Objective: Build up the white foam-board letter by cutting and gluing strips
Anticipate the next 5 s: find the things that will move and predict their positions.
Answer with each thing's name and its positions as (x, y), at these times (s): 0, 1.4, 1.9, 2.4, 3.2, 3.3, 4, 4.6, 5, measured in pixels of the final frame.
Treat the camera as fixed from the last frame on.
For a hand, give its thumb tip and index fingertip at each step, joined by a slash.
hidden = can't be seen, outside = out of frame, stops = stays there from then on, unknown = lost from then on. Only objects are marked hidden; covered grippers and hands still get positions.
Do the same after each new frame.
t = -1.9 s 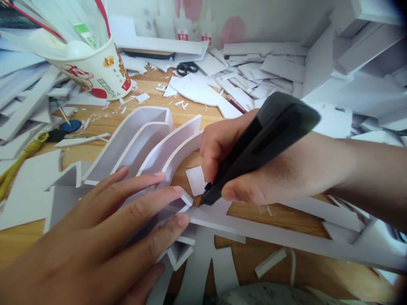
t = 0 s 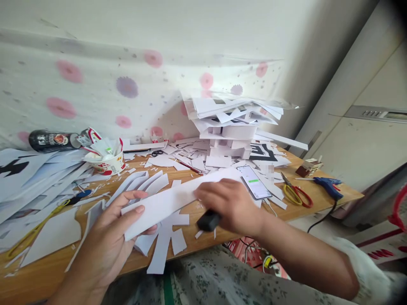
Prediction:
black utility knife: (211, 218) (296, 172) (241, 181) (188, 189) (163, 201) (162, 202) (160, 205) stops
long white foam-board strip: (186, 195) (185, 177) (159, 169) (121, 156) (168, 150) (164, 154) (157, 173) (160, 171) (160, 169)
left hand: (154, 206)/(144, 198) (147, 203)/(141, 195) (109, 198)/(113, 201) (79, 192)/(98, 185) (128, 194)/(127, 208) (128, 195)/(126, 211) (132, 198)/(127, 215) (132, 196)/(130, 213) (135, 197)/(133, 212)
right hand: (206, 204)/(197, 197) (280, 170)/(276, 167) unknown

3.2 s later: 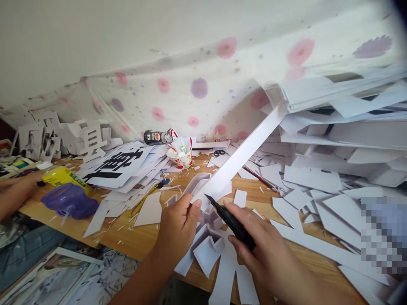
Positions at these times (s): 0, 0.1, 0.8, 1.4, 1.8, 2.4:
long white foam-board strip: (242, 155) (236, 160) (226, 181) (230, 180) (230, 177) (224, 177)
left hand: (198, 200)/(196, 215) (198, 201)/(195, 217) (200, 205)/(196, 222) (202, 204)/(199, 223) (204, 205)/(202, 221) (195, 202)/(196, 219)

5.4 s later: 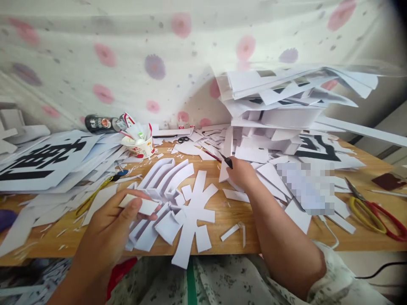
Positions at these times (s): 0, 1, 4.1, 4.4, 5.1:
black utility knife: (230, 164) (233, 185) (244, 189) stops
small white foam-board piece: (140, 204) (183, 203) hidden hidden (168, 196)
blue hot glue gun: hidden hidden outside (348, 173) (227, 194)
left hand: (140, 200)/(150, 200) (181, 194)/(187, 201) unknown
right hand: (230, 169)/(227, 165) (229, 179)/(228, 170) outside (327, 205)/(304, 188) (212, 208)/(214, 219)

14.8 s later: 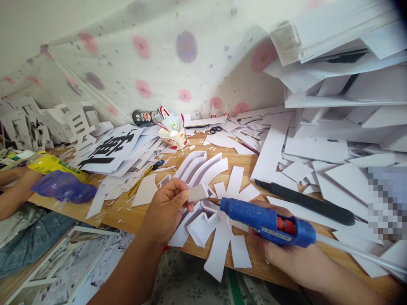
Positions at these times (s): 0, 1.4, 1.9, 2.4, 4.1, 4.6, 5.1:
small white foam-board piece: (197, 192) (209, 192) (214, 199) (207, 191) (212, 178) (212, 179) hidden
blue hot glue gun: (268, 223) hidden (288, 200) hidden (274, 237) (280, 231) (271, 236)
left hand: (192, 192)/(187, 194) (201, 189)/(197, 184) (210, 196)/(214, 199) (200, 182)/(200, 173) (211, 183)/(198, 191) (210, 184)/(198, 194) unknown

